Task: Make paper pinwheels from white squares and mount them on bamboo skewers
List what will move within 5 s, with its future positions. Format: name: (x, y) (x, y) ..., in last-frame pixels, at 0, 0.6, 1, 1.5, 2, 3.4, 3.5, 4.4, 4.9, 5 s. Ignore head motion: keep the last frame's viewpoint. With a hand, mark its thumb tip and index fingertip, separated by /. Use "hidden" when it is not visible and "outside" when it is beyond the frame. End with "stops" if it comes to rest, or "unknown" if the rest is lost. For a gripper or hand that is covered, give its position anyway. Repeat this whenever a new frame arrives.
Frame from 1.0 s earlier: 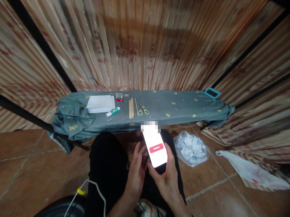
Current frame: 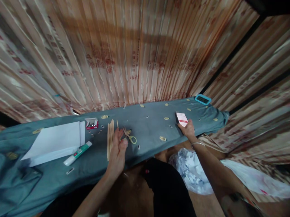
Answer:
green-handled scissors: (129, 137) (129, 137) (129, 137) (124, 147) hidden (150, 134) stops
white paper square: (55, 139) (55, 139) (55, 139) (55, 139) (55, 139) (55, 139) (55, 139) (55, 139) (77, 118) (101, 109)
bunch of bamboo skewers: (111, 137) (111, 137) (111, 137) (111, 135) (108, 135) (107, 137) (105, 138) (104, 140) stops
left hand: (126, 140)/(118, 129) (111, 141)/(104, 133) (117, 148)/(115, 139) (116, 150)/(117, 141) (114, 149)/(114, 138) (108, 157)/(115, 149) (105, 158)/(112, 151) (111, 161)/(118, 154) (113, 159)/(117, 151) (113, 157)/(117, 148)
right hand: (178, 123)/(189, 120) (179, 118)/(191, 116) (135, 130)/(135, 126) (121, 141)/(115, 137) (134, 129)/(133, 126) (107, 132)/(105, 127) (107, 132)/(104, 127) (62, 146)/(65, 150) (91, 117)/(92, 122) (112, 113)/(113, 112)

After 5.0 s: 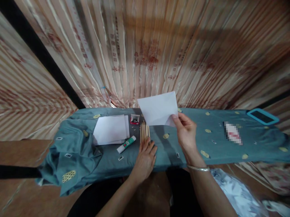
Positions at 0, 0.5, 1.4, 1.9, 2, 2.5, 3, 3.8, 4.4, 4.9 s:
green-handled scissors: (187, 141) (187, 141) (187, 141) (187, 141) (187, 141) (187, 141) (187, 141) (187, 139) (201, 140) (201, 140)
white paper square: (159, 110) (170, 142) (178, 147) (177, 145) (176, 143) (173, 140) stops
left hand: (154, 155)/(158, 148) (155, 149)/(164, 143) (161, 154)/(165, 152) (167, 154)/(170, 153) (166, 153)/(169, 152) (172, 157)/(176, 147) (174, 161)/(173, 147) stops
right hand: (172, 116)/(169, 114) (180, 153)/(173, 148) (192, 157)/(189, 155) (185, 160)/(180, 156) (185, 155)/(181, 152) (180, 142)/(178, 137) (179, 144)/(175, 139) (185, 140)/(180, 135) (183, 150)/(176, 141) (178, 153)/(172, 144)

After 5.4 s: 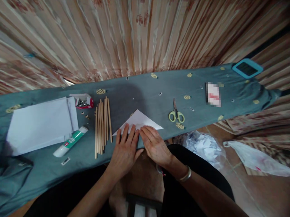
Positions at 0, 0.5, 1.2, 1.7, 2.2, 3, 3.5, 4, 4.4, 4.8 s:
white paper square: (138, 122) (138, 123) (138, 123) (137, 125) (143, 127) (145, 127) (142, 125) (149, 119) (145, 123) (143, 128)
left hand: (143, 148)/(138, 131) (142, 147)/(138, 131) (137, 147)/(135, 132) (128, 153)/(126, 139) (134, 145)/(133, 132) (134, 140)/(129, 124) (134, 138)/(127, 120) (139, 138)/(146, 127) (134, 137)/(139, 136) (127, 138)/(132, 135)
right hand: (143, 141)/(138, 131) (159, 138)/(154, 130) (151, 142)/(145, 133) (160, 138)/(156, 131) (162, 143)/(159, 134) (158, 141)/(159, 128) (152, 126)/(151, 116) (150, 136)/(144, 130) (158, 134)/(146, 129) (161, 137)/(151, 130)

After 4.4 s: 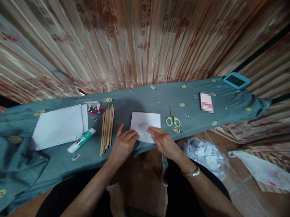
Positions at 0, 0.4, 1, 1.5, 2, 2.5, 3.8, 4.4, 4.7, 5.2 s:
white paper square: (145, 126) (143, 130) (140, 130) (138, 133) (142, 132) (142, 131) (143, 131) (142, 131) (141, 130) (145, 131)
left hand: (136, 138)/(139, 138) (129, 138)/(134, 136) (127, 142)/(130, 140) (123, 144)/(127, 144) (132, 144)/(135, 145) (131, 140)/(133, 128) (147, 151)/(146, 135) (147, 152)/(146, 135) (148, 153)/(146, 136) (143, 152)/(143, 137)
right hand: (156, 136)/(146, 131) (159, 138)/(150, 132) (149, 129)/(148, 132) (158, 137)/(147, 130) (157, 137)/(154, 138) (155, 131)/(153, 127) (153, 130)/(151, 127) (153, 130)/(151, 127) (147, 135)/(148, 125) (162, 133)/(161, 123)

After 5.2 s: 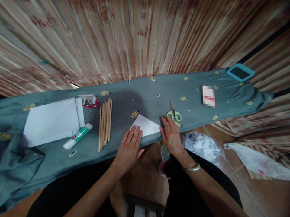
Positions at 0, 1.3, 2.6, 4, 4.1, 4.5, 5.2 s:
green-handled scissors: (174, 113) (174, 113) (173, 112) (144, 140) stops
white paper square: (144, 126) (143, 127) (138, 118) (123, 111) stops
left hand: (142, 147)/(142, 132) (134, 135)/(132, 119) (126, 121)/(125, 120) (108, 112)/(106, 110) stops
right hand: (162, 128)/(161, 117) (153, 127)/(151, 125) (173, 117)/(175, 113) (146, 150)/(135, 141) (146, 149)/(135, 140) (145, 149)/(135, 140) (145, 152)/(136, 142)

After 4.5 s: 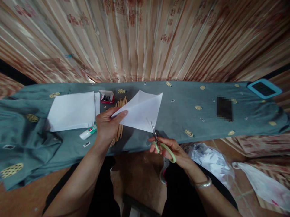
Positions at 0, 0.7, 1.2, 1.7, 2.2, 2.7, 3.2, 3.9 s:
white paper square: (141, 111) (141, 112) (141, 112) (143, 113) (146, 115) (145, 116) (149, 118) (150, 118)
left hand: (127, 111)/(124, 108) (128, 111)/(125, 109) (127, 111)/(124, 109) (130, 113)/(127, 110) (132, 115)/(129, 112) (132, 115)/(129, 113) (136, 117)/(132, 115) (137, 119)/(134, 116)

